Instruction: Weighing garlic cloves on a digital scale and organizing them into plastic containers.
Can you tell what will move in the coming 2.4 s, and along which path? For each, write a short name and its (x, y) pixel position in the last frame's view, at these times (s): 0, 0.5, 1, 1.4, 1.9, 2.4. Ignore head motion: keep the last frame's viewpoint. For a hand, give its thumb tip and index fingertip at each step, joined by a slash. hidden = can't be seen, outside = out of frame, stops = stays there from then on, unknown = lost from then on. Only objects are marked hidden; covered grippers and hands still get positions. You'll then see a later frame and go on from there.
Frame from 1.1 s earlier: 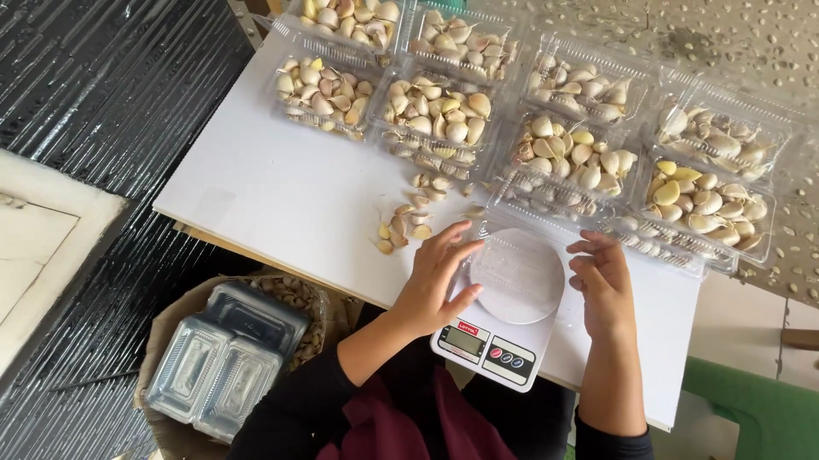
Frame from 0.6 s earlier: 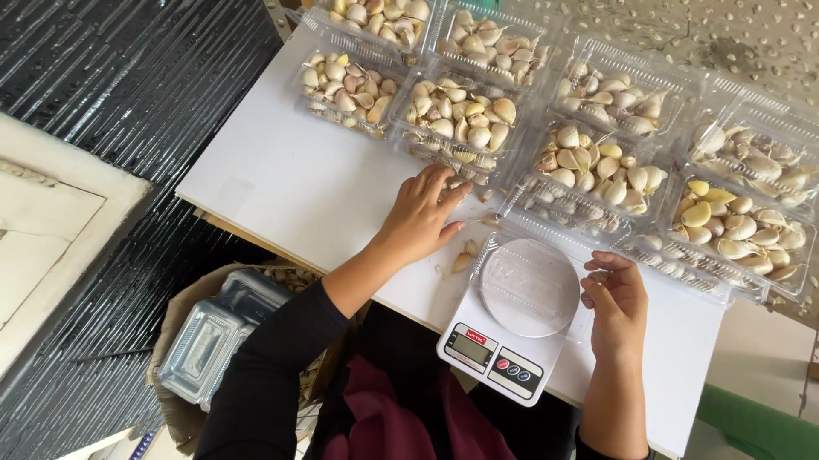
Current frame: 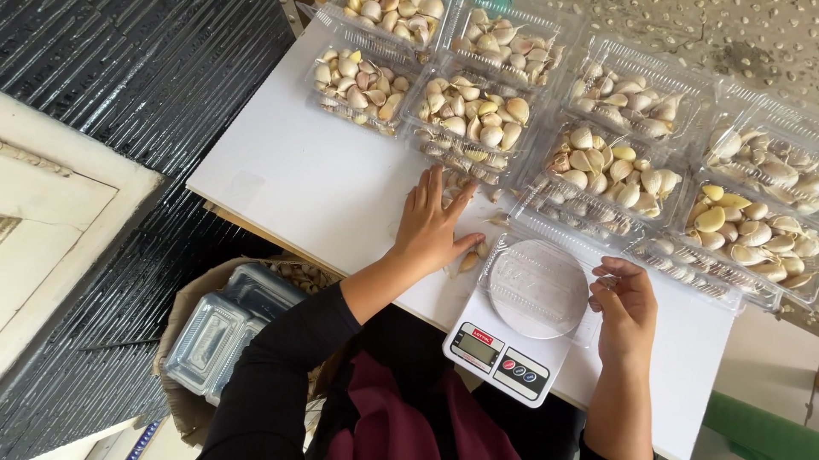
bunch of loose garlic cloves: (456, 204) (455, 216) (458, 221) (437, 227) stops
left hand: (483, 236)/(472, 181) (476, 238)/(467, 202) (467, 238)/(464, 203) (493, 238)/(506, 212) (491, 245)/(496, 219) (492, 239)/(500, 210)

